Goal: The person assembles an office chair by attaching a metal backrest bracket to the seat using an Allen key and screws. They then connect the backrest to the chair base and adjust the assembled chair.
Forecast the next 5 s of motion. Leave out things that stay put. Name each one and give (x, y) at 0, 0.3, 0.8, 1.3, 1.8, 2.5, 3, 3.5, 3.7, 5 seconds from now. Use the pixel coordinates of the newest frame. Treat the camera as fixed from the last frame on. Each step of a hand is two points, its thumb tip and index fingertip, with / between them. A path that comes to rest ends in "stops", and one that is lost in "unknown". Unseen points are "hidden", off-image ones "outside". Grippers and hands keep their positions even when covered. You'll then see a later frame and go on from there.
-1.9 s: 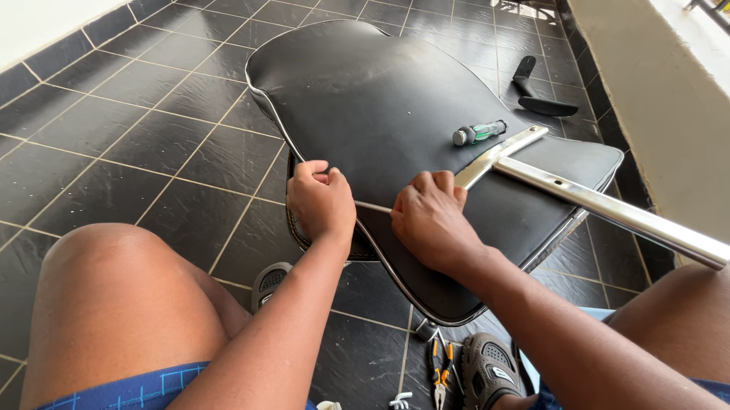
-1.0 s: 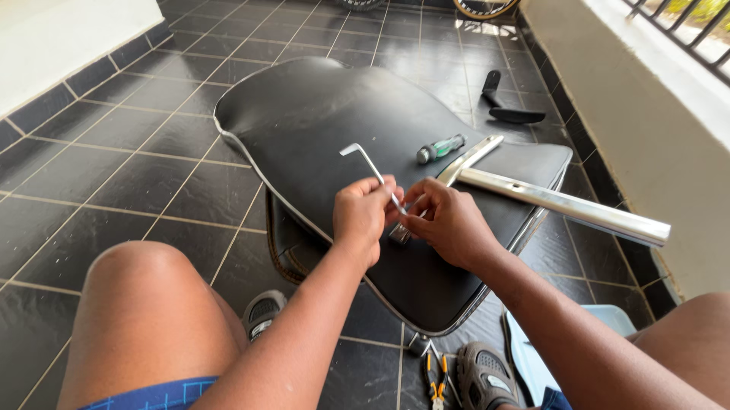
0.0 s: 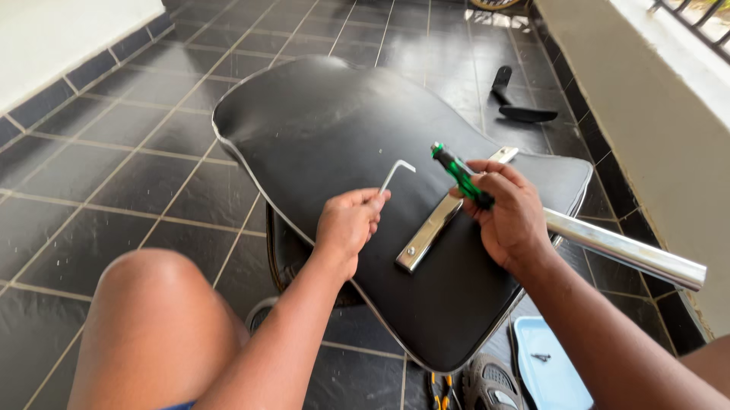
silver Allen key: (387, 182) (390, 183) (407, 184) (458, 193) (549, 233) (613, 279) (602, 277) outside (627, 353) (527, 319)
green and black screwdriver handle: (462, 175) (452, 188) (454, 187) (506, 213) (609, 283) (697, 347) (701, 358) (683, 372) (616, 397) (570, 340)
black chair backrest with chrome bracket: (382, 177) (382, 177) (382, 177) (382, 177) (382, 177) (387, 183) (377, 171) (400, 174) stops
left hand: (386, 196)/(392, 193) (387, 200)/(395, 197) (399, 202)/(408, 200) (440, 213)/(450, 208) (537, 240)/(540, 234) (550, 288)/(573, 261) (511, 275)/(529, 252) (546, 312)/(549, 294) (539, 362)/(543, 328) (514, 324)/(519, 319)
right hand: (478, 177)/(472, 165) (460, 185)/(463, 181) (463, 186)/(466, 182) (483, 216)/(475, 178) (579, 246)/(562, 225) (653, 283)/(623, 270) (686, 282)/(653, 276) outside/(725, 362) (666, 366)/(646, 368) (549, 348)/(552, 319)

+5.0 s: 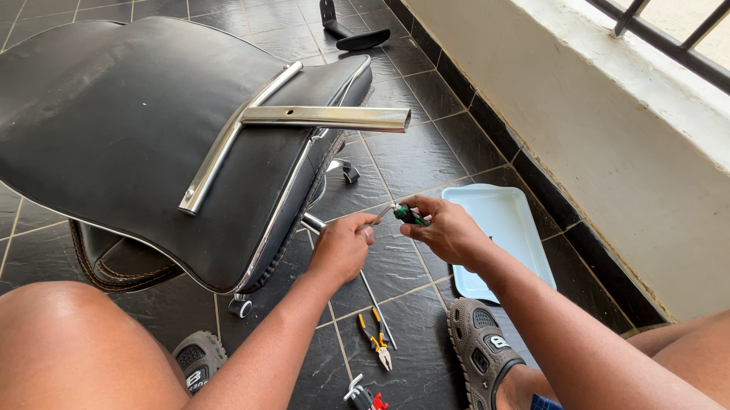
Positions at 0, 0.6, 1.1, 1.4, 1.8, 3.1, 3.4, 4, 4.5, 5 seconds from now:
silver Allen key: (379, 218) (364, 224) (374, 236) (377, 238) (374, 237) (394, 249) (388, 266) (384, 279) (390, 284) (395, 288)
green and black screwdriver handle: (412, 216) (431, 219) (396, 236) (389, 241) (385, 237) (400, 254) (391, 276) (387, 290) (393, 300) (404, 301)
left hand: (370, 227)/(377, 222) (368, 228)/(373, 217) (372, 222)/(372, 222) (375, 228)/(374, 226) (373, 234)/(370, 232) (393, 270)/(397, 270) (385, 290)/(384, 278) (386, 307)/(387, 295) (383, 304)/(385, 308) (374, 302)/(373, 308)
right hand: (399, 232)/(398, 208) (413, 212)/(417, 212) (379, 236)/(381, 225) (377, 250)/(382, 221) (379, 255)/(383, 228) (390, 249)/(392, 247) (386, 272)/(386, 274) (388, 284)/(384, 288) (397, 306)/(399, 297) (402, 298)/(401, 299)

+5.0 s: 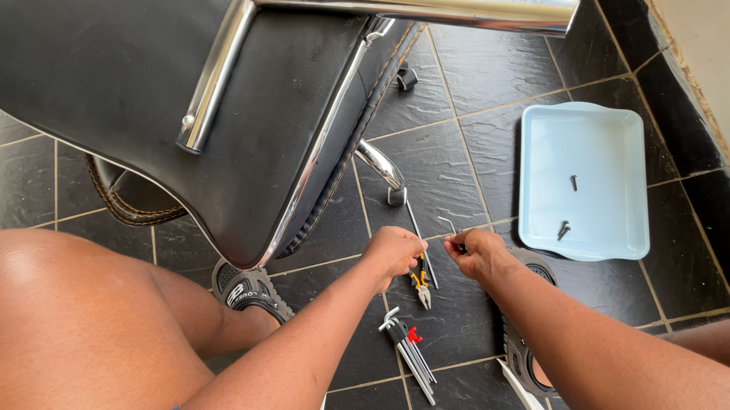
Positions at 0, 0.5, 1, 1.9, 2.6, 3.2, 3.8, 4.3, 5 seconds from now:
silver Allen key: (447, 223) (418, 218) (403, 203) stops
green and black screwdriver handle: (461, 245) (440, 232) (468, 241) stops
black chair backrest with chrome bracket: (171, 57) (171, 57) outside outside outside outside outside (134, 10) outside
black chair seat on wheeled base: (137, 194) (137, 194) (137, 194) (137, 194) (137, 194) (137, 194) (168, 214) (192, 207) (158, 163)
left hand: (425, 244)/(422, 249) (423, 238)/(419, 241) (380, 154)/(378, 156) (63, 150)/(174, 155) (26, 183)/(82, 216) (209, 180)/(196, 208) (260, 165)/(270, 185) (244, 182)/(216, 200) (291, 132)/(303, 162)
right hand: (454, 236)/(452, 235) (453, 217)/(458, 224) (469, 72)/(416, 94) (280, 54)/(286, 71) (356, 12)/(347, 58) (327, 115)/(334, 130) (419, 45)/(418, 81) (409, 105)/(509, 20) outside/(492, 29)

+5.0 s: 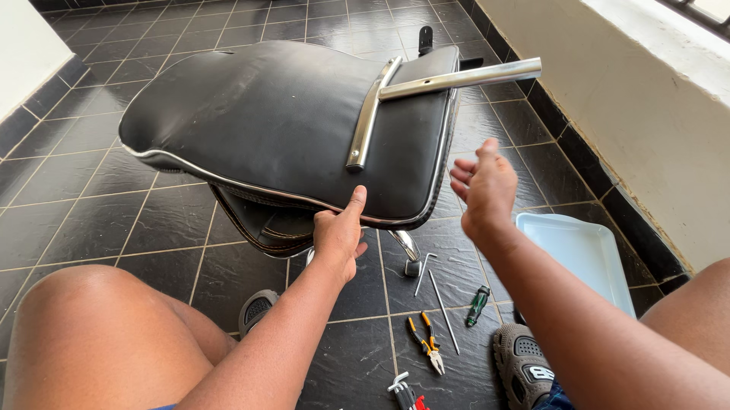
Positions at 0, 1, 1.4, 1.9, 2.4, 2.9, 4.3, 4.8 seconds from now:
black chair backrest with chrome bracket: (297, 123) (296, 122) (302, 111) (299, 107) (291, 92) (278, 84) (357, 73) (564, 69)
left hand: (361, 190)/(360, 212) (290, 191)/(304, 194) (251, 188)/(286, 197) (270, 174)/(322, 199) (291, 158)/(328, 161) (154, 189)/(226, 149) (326, 147)/(326, 129) (468, 186)/(457, 112)
right hand: (490, 138)/(472, 152) (503, 100)/(479, 111) (413, 149)/(406, 156) (365, 149)/(361, 176) (341, 126)/(343, 140) (352, 104)/(343, 115) (462, 230)/(477, 237) (565, 122)/(496, 140)

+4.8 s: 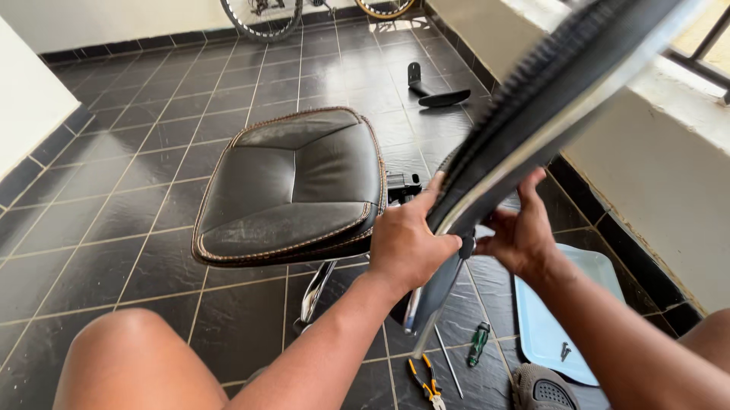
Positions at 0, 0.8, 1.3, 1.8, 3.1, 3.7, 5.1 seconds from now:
black chair backrest with chrome bracket: (536, 120) (567, 134) (568, 149) (596, 129) (559, 96) (542, 97) (225, 136)
left hand: (456, 233)/(440, 164) (445, 230)/(457, 153) (454, 246)/(468, 171) (475, 247)/(481, 170) (447, 242)/(433, 163) (454, 233)/(433, 157) (276, 241)/(264, 224)
right hand: (544, 166)/(483, 178) (528, 187)/(491, 180) (541, 195)/(499, 187) (565, 186)/(525, 177) (534, 164)/(500, 158) (543, 145)/(510, 151) (340, 214)/(360, 159)

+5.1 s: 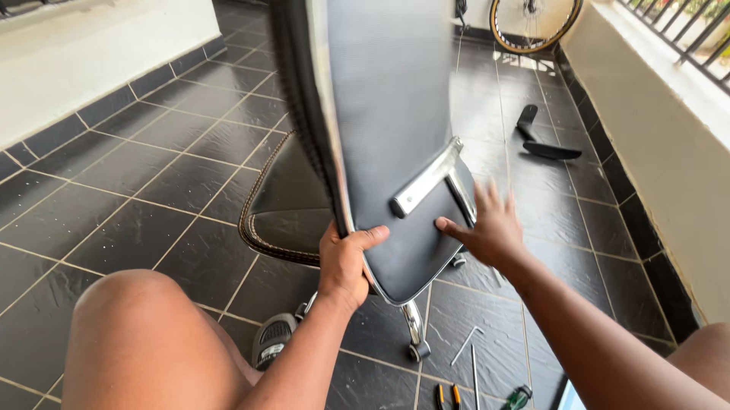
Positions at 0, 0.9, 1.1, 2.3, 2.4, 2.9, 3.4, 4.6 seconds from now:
black chair backrest with chrome bracket: (376, 114) (334, 161) (339, 171) (391, 145) (393, 145) (410, 147) (401, 145) (404, 145)
black adjustment knob: (503, 234) (503, 234) (503, 234) (435, 284) (434, 285) (438, 283) (429, 284) (436, 283)
left hand: (383, 232)/(373, 211) (344, 239)/(351, 236) (336, 240)/(331, 245) (414, 231)/(433, 200) (413, 229)/(434, 199) (416, 223)/(439, 197) stops
right hand: (439, 228)/(479, 180) (509, 186)/(519, 165) (502, 185)/(509, 171) (440, 277)/(432, 283) (439, 279)/(432, 282) (441, 271)/(433, 273) (438, 274)/(427, 278) (439, 276)/(429, 289)

